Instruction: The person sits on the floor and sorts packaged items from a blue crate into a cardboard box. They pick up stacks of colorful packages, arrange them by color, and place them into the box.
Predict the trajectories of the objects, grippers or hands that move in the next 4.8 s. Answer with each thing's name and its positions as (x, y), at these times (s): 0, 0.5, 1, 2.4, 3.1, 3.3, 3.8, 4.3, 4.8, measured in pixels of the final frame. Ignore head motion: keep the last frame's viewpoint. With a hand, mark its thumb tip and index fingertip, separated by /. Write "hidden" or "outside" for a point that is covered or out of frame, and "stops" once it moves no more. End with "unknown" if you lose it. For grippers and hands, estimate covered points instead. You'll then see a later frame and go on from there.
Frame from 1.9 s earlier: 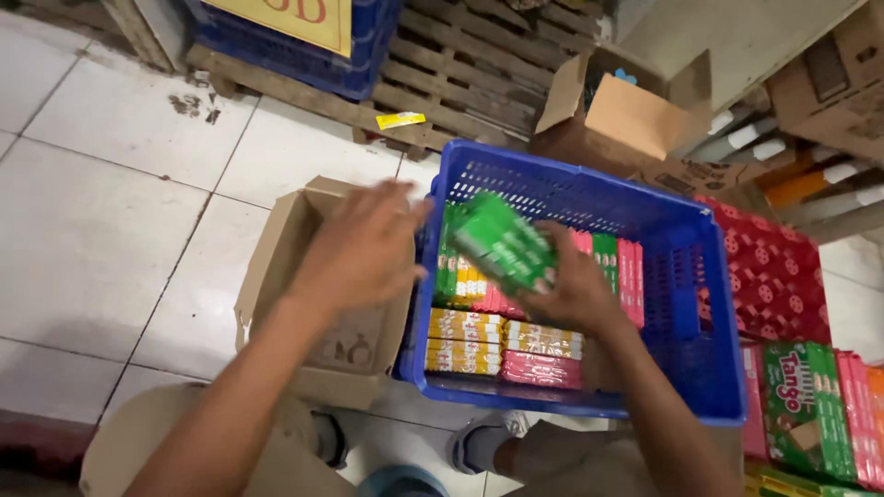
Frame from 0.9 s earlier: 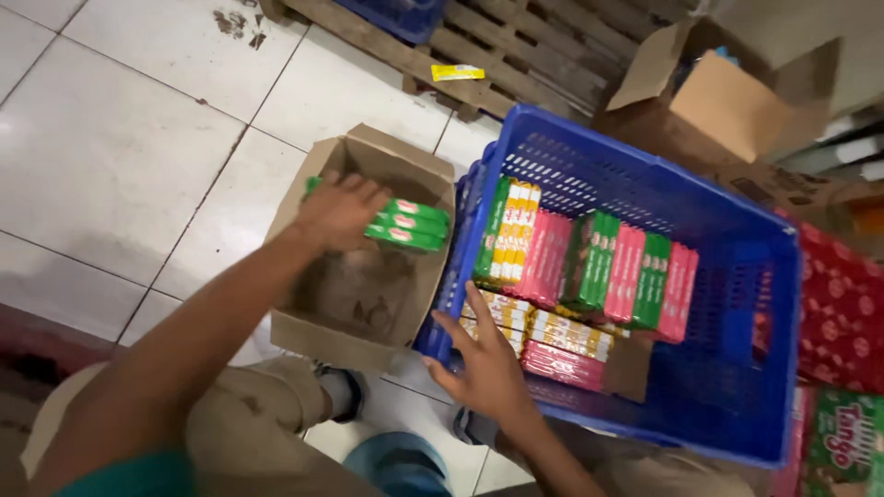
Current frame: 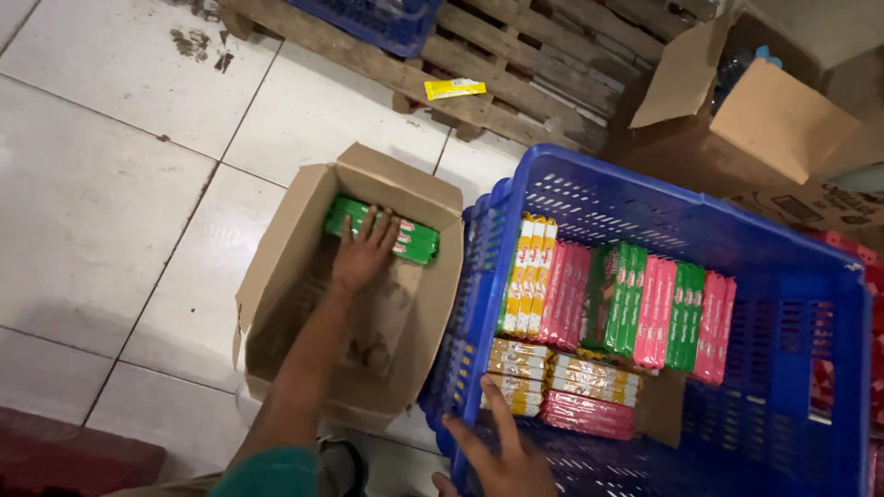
yellow and white wafer pack stack: (529, 275) (529, 275) (529, 275) (535, 290) (582, 416) (559, 477) (412, 361) (363, 275) (373, 262)
left hand: (389, 248)/(398, 220) (406, 256)/(402, 216) (492, 344)/(491, 300) (456, 418)/(484, 363) outside/(621, 459) outside/(591, 423) (406, 428)/(434, 346) (352, 313)/(373, 263) (364, 281)/(382, 252)
right hand: (438, 476)/(447, 420) (441, 475)/(451, 419) (475, 460)/(481, 405) (514, 318)/(575, 276) outside/(620, 367) outside/(589, 409) outside/(544, 452) outside/(428, 467) outside/(426, 472)

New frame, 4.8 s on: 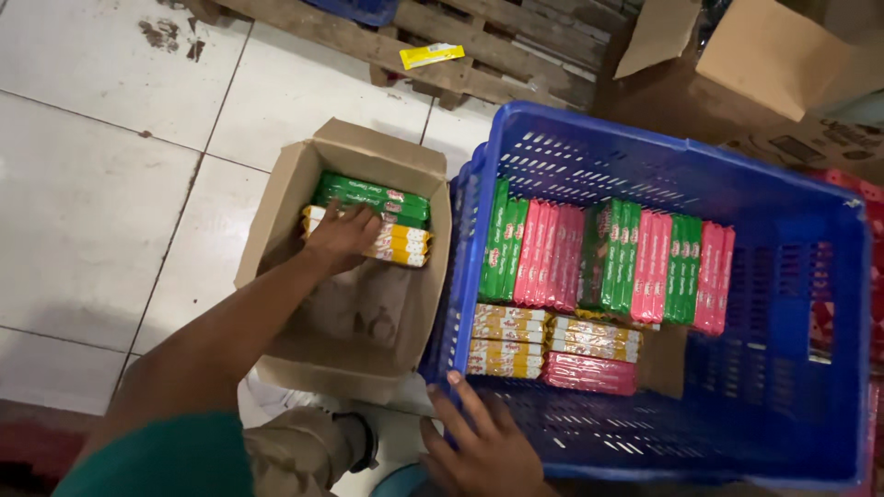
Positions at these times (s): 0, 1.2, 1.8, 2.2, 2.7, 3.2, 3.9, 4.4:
green wafer pack stack: (495, 237) (495, 237) (495, 237) (495, 237) (499, 231) (501, 231) (621, 362) (521, 429)
left hand: (360, 254)/(375, 224) (361, 255)/(378, 211) (414, 263)/(426, 208) (465, 415)/(477, 354) (455, 376)/(474, 332) (463, 377)/(481, 334) (516, 407)/(547, 341) (465, 423)/(499, 323)
right hand: (417, 454)/(425, 426) (428, 438)/(430, 420) (433, 473)/(428, 422) (501, 307)/(500, 281) (497, 279)/(478, 243) (485, 251)/(512, 204) (627, 407)/(657, 257) outside/(624, 304)

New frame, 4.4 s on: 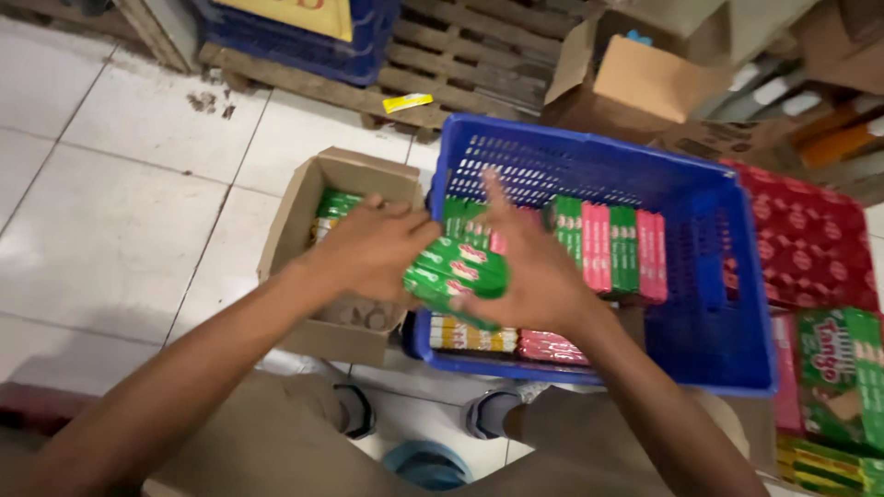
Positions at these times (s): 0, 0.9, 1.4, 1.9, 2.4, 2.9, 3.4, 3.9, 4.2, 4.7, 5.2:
green wafer pack stack: (442, 271) (350, 273) (354, 265) (349, 266) (356, 260) (363, 261) stops
green wafer pack stack: (566, 228) (566, 228) (566, 228) (566, 228) (566, 228) (566, 228) (566, 228) (562, 223) (564, 227) (542, 240) (465, 212)
left hand: (419, 308)/(436, 231) (325, 281)/(348, 254) (341, 265)/(357, 252) (345, 281)/(365, 245) (369, 270)/(365, 266) (453, 276)/(456, 239) (463, 291)/(452, 271) (465, 287)/(457, 279) (466, 287)/(463, 277) (472, 287)/(463, 261) (474, 239)/(430, 189)
right hand: (452, 306)/(485, 171) (391, 358)/(402, 314) (393, 351)/(402, 311) (393, 344)/(403, 307) (398, 362)/(407, 310) (525, 300)/(524, 268) (546, 244)/(576, 238) (538, 251)/(571, 227) (537, 256)/(578, 218) (548, 247)/(553, 215) (488, 261)/(487, 175)

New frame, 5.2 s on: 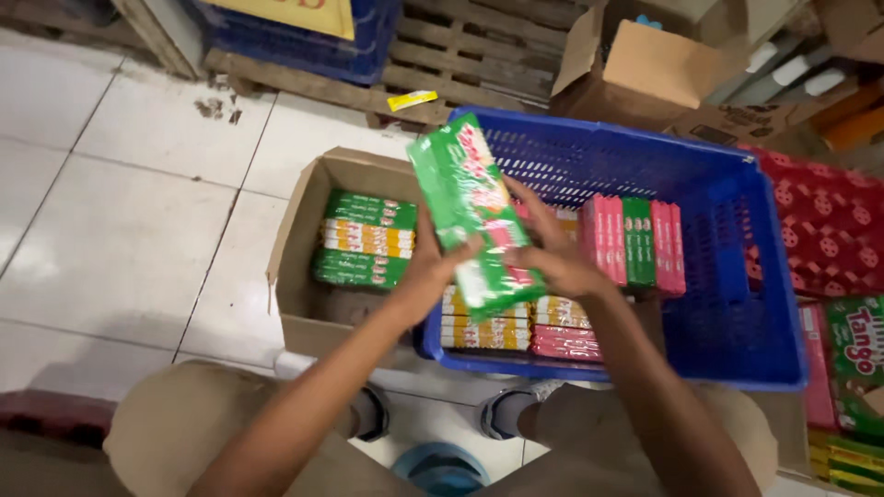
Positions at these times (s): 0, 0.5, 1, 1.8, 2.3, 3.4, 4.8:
green wafer pack stack: (477, 214) (351, 223) (350, 229) (337, 239) stops
pink wafer pack stack: (604, 239) (604, 239) (604, 239) (604, 239) (606, 238) (587, 238) (390, 230)
left hand: (486, 241)/(440, 191) (360, 225)/(324, 200) (355, 242)/(334, 204) (508, 272)/(500, 262) (489, 270)/(484, 260) (494, 268)/(495, 256) (405, 233)/(382, 213)
right hand: (502, 264)/(498, 175) (411, 357)/(403, 308) (420, 350)/(404, 315) (590, 255)/(603, 248) (582, 261)/(626, 247) (576, 240)/(591, 217) (399, 358)/(400, 315)

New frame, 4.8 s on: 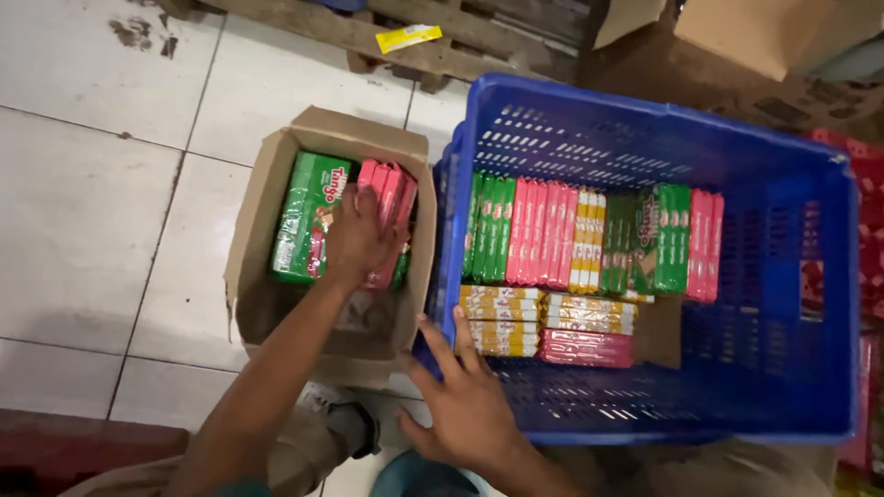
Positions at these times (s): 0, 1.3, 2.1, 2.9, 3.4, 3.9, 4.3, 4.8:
pink wafer pack stack: (383, 221) (393, 262) stops
green Tango wafer pack stack: (667, 239) (668, 225) (661, 239) (566, 302) (327, 226) (357, 191) (360, 194) (364, 202)
left hand: (401, 222)/(371, 195) (514, 317)/(491, 282) (504, 318)/(491, 291) (553, 342)/(510, 261) (313, 213)/(324, 213) (357, 189)/(328, 209) (407, 201)/(376, 175) (499, 280)/(505, 248)
right hand: (398, 414)/(399, 358) (658, 256)/(669, 247) (637, 255)/(683, 238) (588, 344)/(593, 259) (399, 416)/(408, 342) (398, 409)/(401, 345) (410, 416)/(410, 348) (560, 344)/(552, 302)

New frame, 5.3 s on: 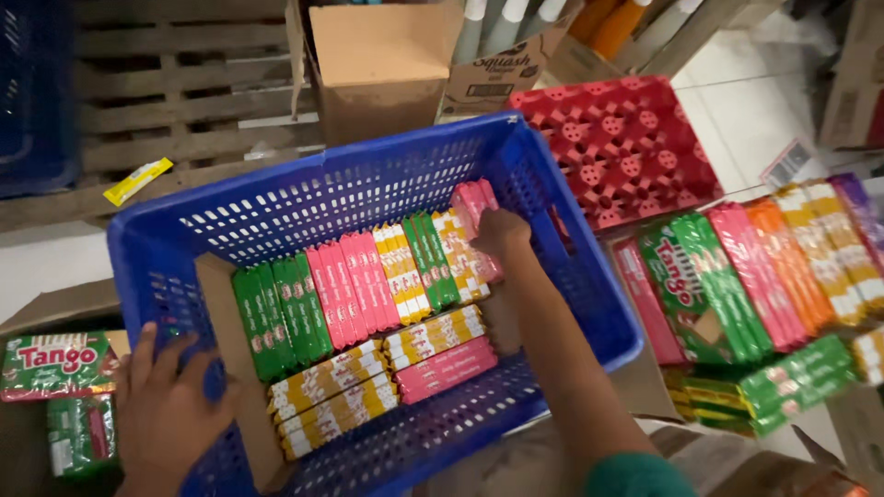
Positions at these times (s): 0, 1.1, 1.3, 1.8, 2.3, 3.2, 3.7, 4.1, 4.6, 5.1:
pink Tango wafer pack stack: (479, 221) (424, 254) (308, 306) outside (45, 490) (144, 479) (161, 468) (174, 466) outside outside
left hand: (233, 383)/(211, 353) (239, 374)/(220, 357) (205, 373)/(203, 357) outside outside/(54, 454) (175, 462)/(210, 421) (184, 464)/(216, 439) (197, 459)/(201, 455) outside (71, 406)/(61, 347)
right hand: (472, 241)/(487, 222) (411, 257)/(398, 202) (305, 316)/(302, 227) outside outside outside outside outside outside outside

